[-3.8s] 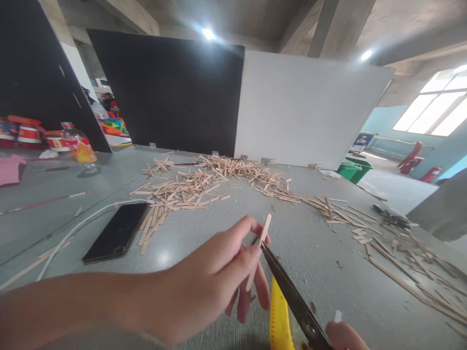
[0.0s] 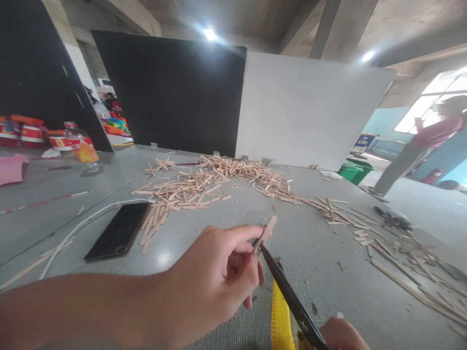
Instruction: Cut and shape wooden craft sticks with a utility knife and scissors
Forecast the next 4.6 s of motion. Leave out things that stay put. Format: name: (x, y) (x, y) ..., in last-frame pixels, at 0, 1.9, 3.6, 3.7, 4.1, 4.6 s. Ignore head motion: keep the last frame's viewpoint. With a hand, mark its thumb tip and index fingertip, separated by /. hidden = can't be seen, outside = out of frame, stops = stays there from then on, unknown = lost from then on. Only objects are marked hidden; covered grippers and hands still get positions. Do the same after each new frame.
scissors with red and yellow handles: hidden hidden hidden (321, 284) (296, 260) (297, 261)
yellow and black utility knife: (280, 319) (280, 319) (280, 319) (280, 319) (280, 319) (294, 313)
wooden craft stick: (261, 243) (260, 240) (256, 233) (256, 231) (261, 235) (263, 257)
left hand: (262, 256)/(259, 277) (262, 261)/(264, 264) (257, 240)/(261, 232) (257, 236)/(259, 234) (270, 235)/(261, 240) (275, 242)/(260, 251)

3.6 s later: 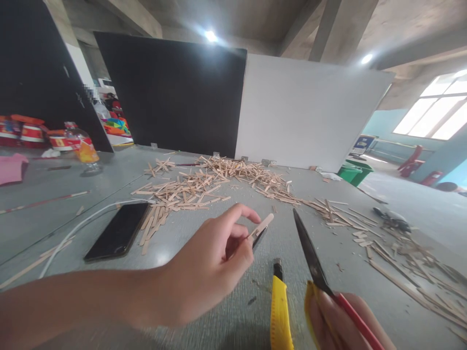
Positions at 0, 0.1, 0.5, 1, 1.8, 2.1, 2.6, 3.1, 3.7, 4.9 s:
scissors with red and yellow handles: hidden (320, 285) (295, 261) stops
yellow and black utility knife: (279, 313) (279, 313) (279, 313) (293, 310) (315, 304) (312, 305) (318, 314) (326, 317) (334, 313) (341, 300)
wooden craft stick: (255, 233) (256, 231) (260, 235) (262, 258) (269, 280) (268, 279) (268, 278) (267, 278) (268, 271) (272, 270)
left hand: (256, 241)/(261, 233) (257, 237)/(259, 234) (269, 235)/(261, 240) (274, 243)/(259, 252) (284, 295)/(276, 294) (284, 295)/(277, 293) (281, 293)/(275, 292) (278, 293)/(273, 291) (282, 285)/(271, 279) (282, 285)/(276, 282)

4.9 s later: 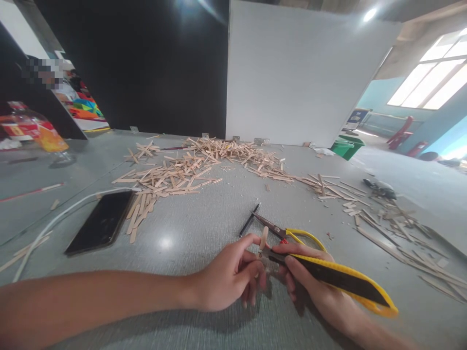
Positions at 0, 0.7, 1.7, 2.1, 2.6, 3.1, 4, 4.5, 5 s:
yellow and black utility knife: (334, 277) (331, 273) (334, 274) (331, 283) (327, 284) (325, 286) stops
wooden craft stick: (262, 248) (261, 249) (271, 264) stops
left hand: (272, 261)/(267, 258) (274, 262)/(266, 260) (271, 272)/(273, 275) (264, 268)/(274, 270) (258, 265)/(264, 268) (253, 266)/(261, 272) (249, 270)/(261, 277) (256, 272)/(267, 280) (260, 269)/(267, 275)
right hand: (284, 255)/(271, 252) (285, 256)/(271, 252) (288, 246)/(284, 235) (279, 249)/(280, 245) (278, 253)/(277, 246) (276, 257)/(275, 250) stops

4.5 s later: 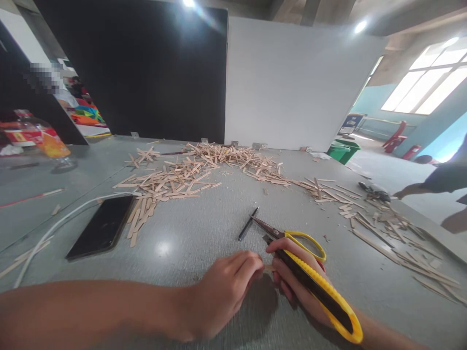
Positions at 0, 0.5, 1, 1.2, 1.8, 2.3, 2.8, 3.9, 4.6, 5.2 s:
yellow and black utility knife: (318, 289) (319, 288) (319, 288) (319, 288) (320, 289) (315, 295) (317, 288) (315, 290) (313, 292) (307, 285)
wooden craft stick: (266, 268) (267, 267) (264, 267) (263, 263) (262, 257) (267, 257) (238, 227) (240, 232) (261, 248) (214, 196)
left hand: (254, 273)/(264, 280) (257, 269)/(264, 275) (255, 266)/(257, 276) (253, 264)/(254, 270) (254, 258)/(259, 262) (258, 259)/(265, 263) (247, 235)/(247, 229) (250, 240)/(249, 229) (260, 255)/(264, 272) (213, 202)/(207, 206)
right hand: (275, 259)/(269, 254) (274, 258)/(269, 253) (274, 257)/(270, 252) (275, 258)/(271, 252) (274, 257)/(273, 250) (279, 259)/(278, 248) (280, 259)/(278, 236) (278, 266)/(279, 247) (273, 268)/(270, 250) (272, 265)/(269, 249)

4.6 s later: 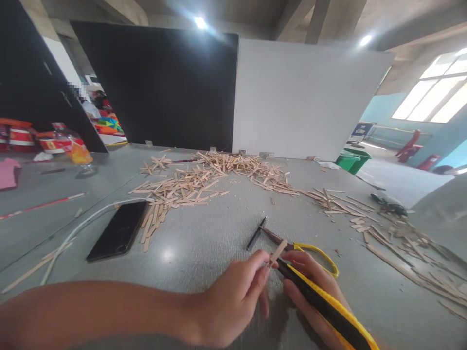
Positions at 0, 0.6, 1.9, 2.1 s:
yellow and black utility knife: (327, 308) (321, 300) stops
wooden craft stick: (274, 259) (224, 203) (205, 204) (211, 207)
left hand: (273, 266)/(276, 283) (223, 209)/(218, 214) (201, 203)/(200, 199) (205, 207)/(204, 204)

